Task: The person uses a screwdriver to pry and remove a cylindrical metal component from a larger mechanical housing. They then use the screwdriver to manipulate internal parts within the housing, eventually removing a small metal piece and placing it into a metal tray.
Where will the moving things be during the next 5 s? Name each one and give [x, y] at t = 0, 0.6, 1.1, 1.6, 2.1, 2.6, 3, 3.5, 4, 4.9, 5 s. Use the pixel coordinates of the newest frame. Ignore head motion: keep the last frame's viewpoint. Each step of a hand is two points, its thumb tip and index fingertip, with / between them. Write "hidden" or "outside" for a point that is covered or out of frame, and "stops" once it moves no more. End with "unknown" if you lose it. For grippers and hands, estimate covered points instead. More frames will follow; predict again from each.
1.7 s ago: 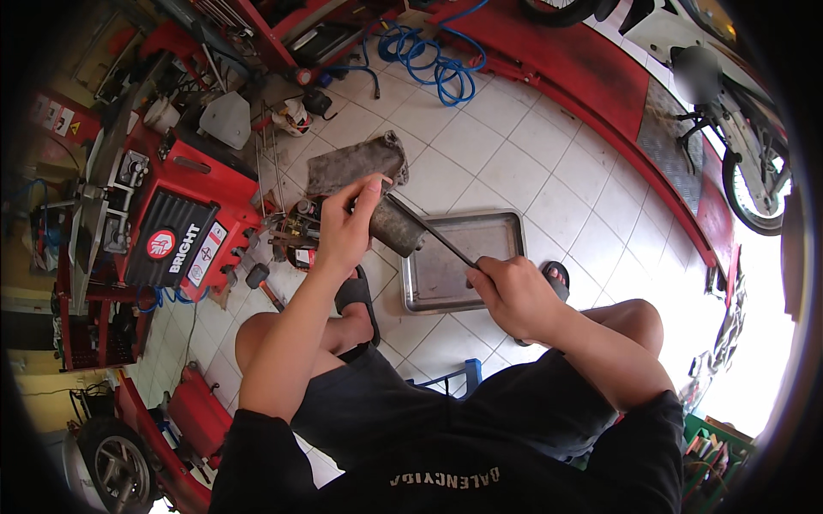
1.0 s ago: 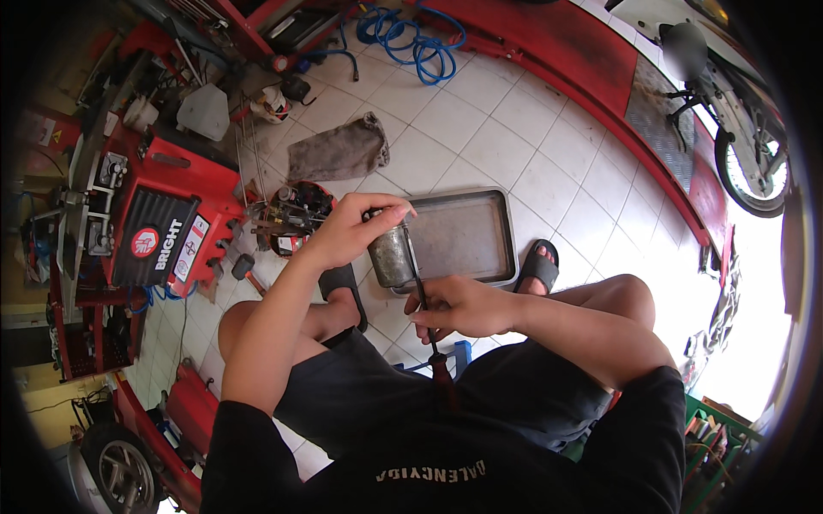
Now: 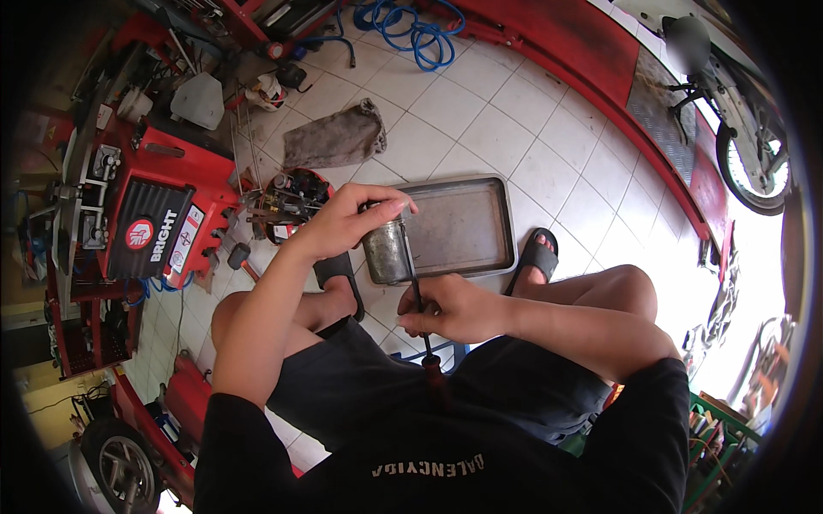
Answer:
long red-handled screwdriver: [422, 316] [425, 320] [427, 317] [422, 317] [435, 302] [443, 297] [443, 285] [461, 227] [461, 221] stops
cylindrical metal motor casing: [386, 251] [389, 256] [387, 254] [385, 253] [378, 237] [378, 233] [372, 223] [406, 251] stops
motor end cap with brushes: [378, 209] [382, 217] [379, 214] [377, 214] [362, 200] [362, 195] [354, 188] [386, 213] stops
small metal screw: hidden hidden hidden hidden [389, 207] [389, 203] [400, 210] [415, 219] stops
left hand: [402, 206]/[413, 213] [403, 215]/[412, 219] [399, 209]/[408, 218] [400, 209]/[407, 217] [383, 189]/[397, 194] [380, 187]/[391, 194] [370, 175]/[383, 181] [411, 204]/[414, 198] [406, 200]/[411, 192] [411, 202]/[416, 194] [412, 203]/[417, 194]
right hand: [408, 326]/[409, 311] [409, 331]/[415, 331] [410, 326]/[417, 325] [407, 317]/[415, 319] [411, 295]/[436, 292] [415, 287]/[437, 283] [423, 283]/[443, 281] [424, 231]/[425, 223] [415, 224]/[419, 221] stops

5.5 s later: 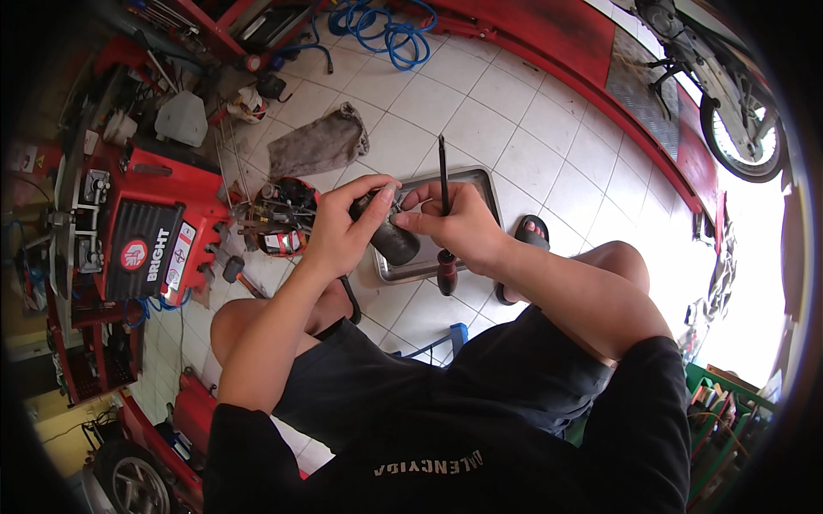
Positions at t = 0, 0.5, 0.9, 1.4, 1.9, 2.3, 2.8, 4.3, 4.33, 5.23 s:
long red-handled screwdriver: [445, 212] [445, 211] [447, 208] [459, 207] [441, 280] [438, 198] [432, 194] [568, 172] [568, 172] [553, 174]
cylindrical metal motor casing: [393, 238] [390, 237] [391, 236] [354, 205] [321, 181] [334, 179] [371, 192] [526, 120] [527, 120] [514, 120]
motor end cap with brushes: [368, 204] [362, 204] [364, 203] [313, 180] [288, 165] [300, 169] [332, 177] [392, 203] [397, 209] [385, 205]
small metal screw: [397, 208] [393, 206] [395, 206] [417, 187] [415, 263] hidden hidden hidden hidden hidden
left hand: [390, 193]/[395, 187] [386, 192]/[392, 187] [385, 191]/[392, 186] [329, 158]/[347, 156] [280, 142]/[301, 143] [287, 139]/[312, 145] [324, 150]/[329, 136] [406, 217]/[392, 174] [407, 222]/[393, 176] [361, 215]/[377, 165]
right hand: [400, 216]/[404, 210] [400, 216]/[404, 213] [396, 216]/[404, 212] [419, 198]/[427, 201] [416, 258]/[425, 266] [391, 162]/[395, 188] [375, 207]/[399, 200] [554, 123]/[527, 146] [554, 123]/[527, 147] [544, 122]/[513, 138]

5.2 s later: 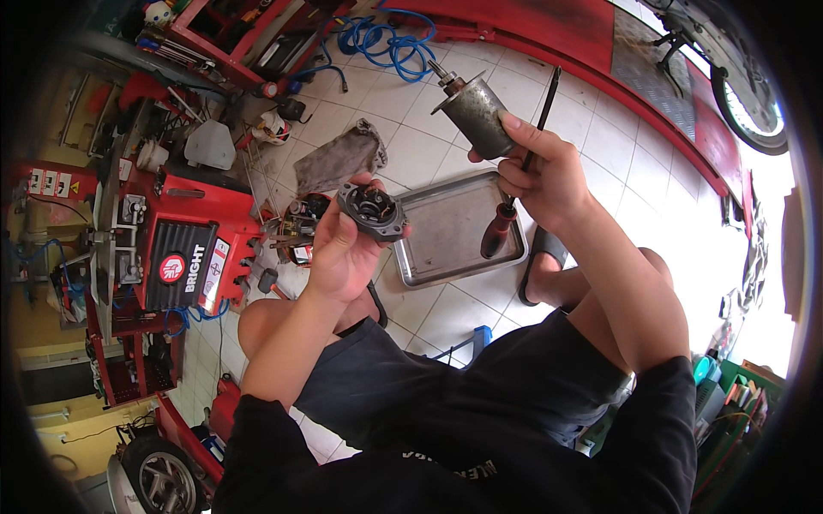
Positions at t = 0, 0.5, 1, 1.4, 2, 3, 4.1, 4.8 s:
long red-handled screwdriver: [526, 164] [514, 163] [506, 166] [497, 170] [495, 173] [504, 185] [433, 244] [433, 234]
cylindrical metal motor casing: [480, 118] [455, 144] [452, 146] [446, 146] [442, 155] [445, 177] [375, 238] [372, 227]
motor end cap with brushes: [372, 211] [353, 210] [355, 216] [349, 225] [366, 205] [419, 241] hidden hidden
motor armature with shaft: [453, 86] [420, 112] [420, 114] [414, 118] [413, 128] [422, 158] [390, 232] [376, 222]
left hand: [346, 220]/[366, 176] [315, 197]/[371, 172] [355, 247]/[372, 175] [372, 262]/[367, 177] [387, 229]/[375, 173] [430, 240]/[410, 230] [393, 245]/[374, 213] [375, 224]/[360, 201]
right hand: [508, 115]/[483, 136] [490, 150]/[448, 149] [487, 148]/[451, 153] [477, 146]/[446, 160] [477, 156]/[441, 164] [463, 169]/[458, 191] [388, 241]/[417, 240] [391, 214]/[421, 234]

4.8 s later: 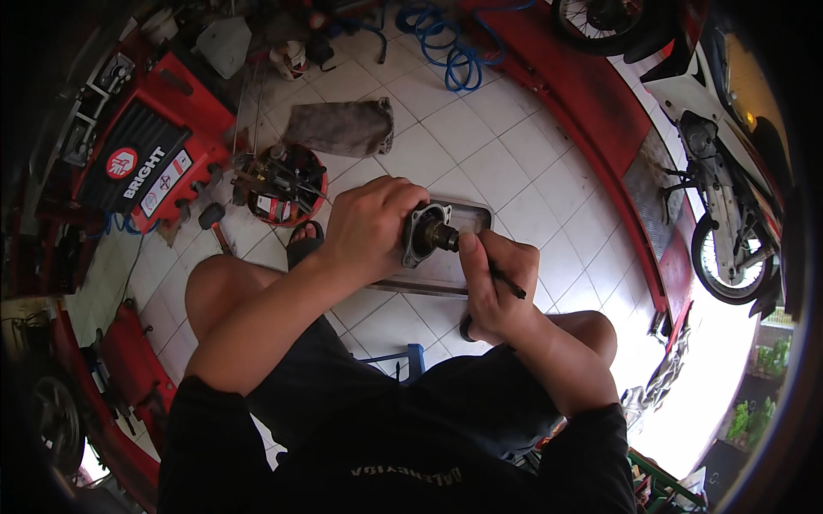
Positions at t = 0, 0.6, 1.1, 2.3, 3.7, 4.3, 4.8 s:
long red-handled screwdriver: [495, 276] [595, 273] [536, 270] [537, 267] [577, 307] [553, 241] [526, 277]
cylindrical metal motor casing: [417, 234] [340, 161] [389, 197] [381, 245] hidden [410, 257] [407, 270]
motor armature with shaft: [437, 235] [538, 208] [637, 265] [553, 271] [548, 320] [595, 283] hidden
left hand: [416, 229]/[423, 203] [358, 168]/[350, 147] [403, 215]/[397, 191] [414, 255]/[408, 215] [415, 274]/[406, 263] [408, 277]/[395, 250] [369, 283]/[377, 261]
right hand: [462, 238]/[479, 269] [605, 229]/[582, 264] [568, 209]/[571, 253] [562, 212]/[569, 255] [553, 288]/[551, 298] [544, 249]/[540, 242] [505, 285]/[507, 276]

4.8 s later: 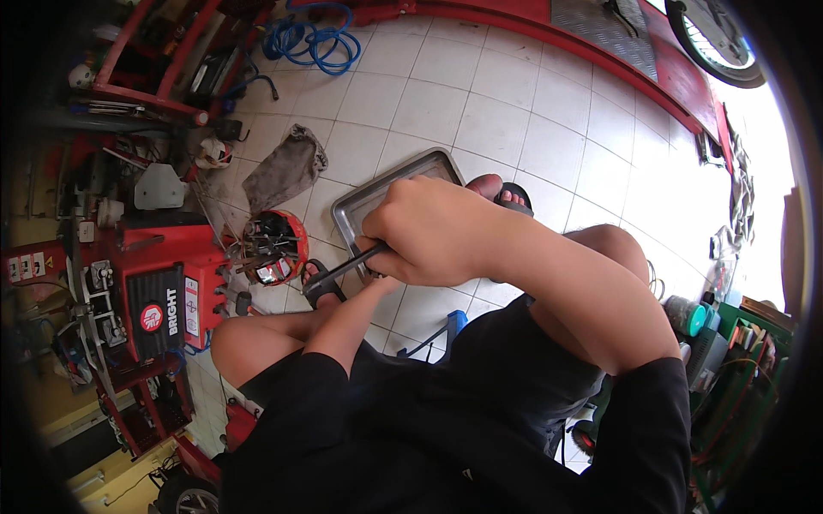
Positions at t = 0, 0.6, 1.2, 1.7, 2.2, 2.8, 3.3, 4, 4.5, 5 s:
long red-handled screwdriver: [411, 233] [385, 218] [400, 213] [440, 209] [462, 231] [402, 174] [383, 191] [339, 217] [314, 263] [320, 259]
cylindrical metal motor casing: [396, 255] [411, 262] [396, 262] stops
motor end cap with brushes: [374, 241] [374, 241] [378, 237] [315, 221] [186, 295] [158, 310] [129, 320] [129, 328] [156, 277] [131, 288]
motor armature with shaft: hidden hidden hidden [408, 205] [426, 220] [418, 251] stops
left hand: [390, 278]/[387, 255] [403, 269]/[398, 253] [386, 254]/[381, 231] [352, 232]/[332, 206] [270, 281]/[243, 250] [186, 266]/[223, 248] [161, 271]/[187, 232] [239, 277]/[174, 268] [173, 258]/[209, 209] [160, 280]/[185, 219]
right hand: [383, 259]/[387, 245] [372, 228]/[386, 218] [391, 220]/[402, 216] [419, 200]/[431, 207] [441, 213]/[449, 225] [365, 146]/[371, 151] [341, 167]/[358, 184] [361, 251]/[350, 238] [371, 299]/[355, 279] [375, 293]/[368, 269]

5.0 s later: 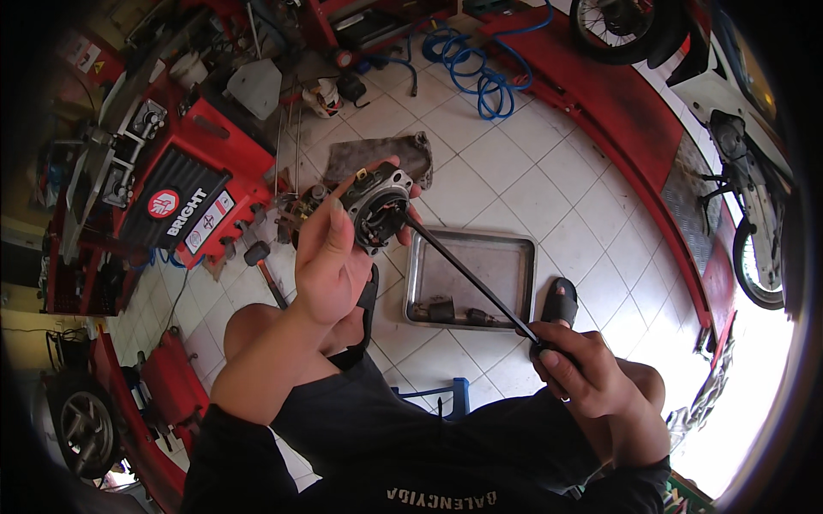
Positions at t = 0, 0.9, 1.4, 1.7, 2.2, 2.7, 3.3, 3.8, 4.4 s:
long red-handled screwdriver: [491, 299] [489, 294] [483, 294] [490, 293] [482, 297] [489, 302] [485, 308] [467, 320] [455, 326]
motor end cap with brushes: [377, 206] [390, 213] [377, 210] [385, 210] [377, 216] [359, 230] [345, 236] [359, 238] [369, 243]
left hand: [333, 208]/[384, 161] [383, 217]/[395, 181] [348, 202]/[385, 174] [368, 206]/[391, 173] [340, 200]/[387, 180] [284, 190]/[378, 173] [265, 197]/[366, 177] [284, 202]/[379, 185] [300, 217]/[390, 195]
right hand: [546, 357]/[530, 331] [552, 350]/[536, 312] [528, 352]/[525, 313] [562, 348]/[544, 308] [544, 354]/[537, 319] [546, 362]/[543, 325] [547, 371]/[543, 332] [524, 380]/[523, 342] [517, 387]/[516, 347]

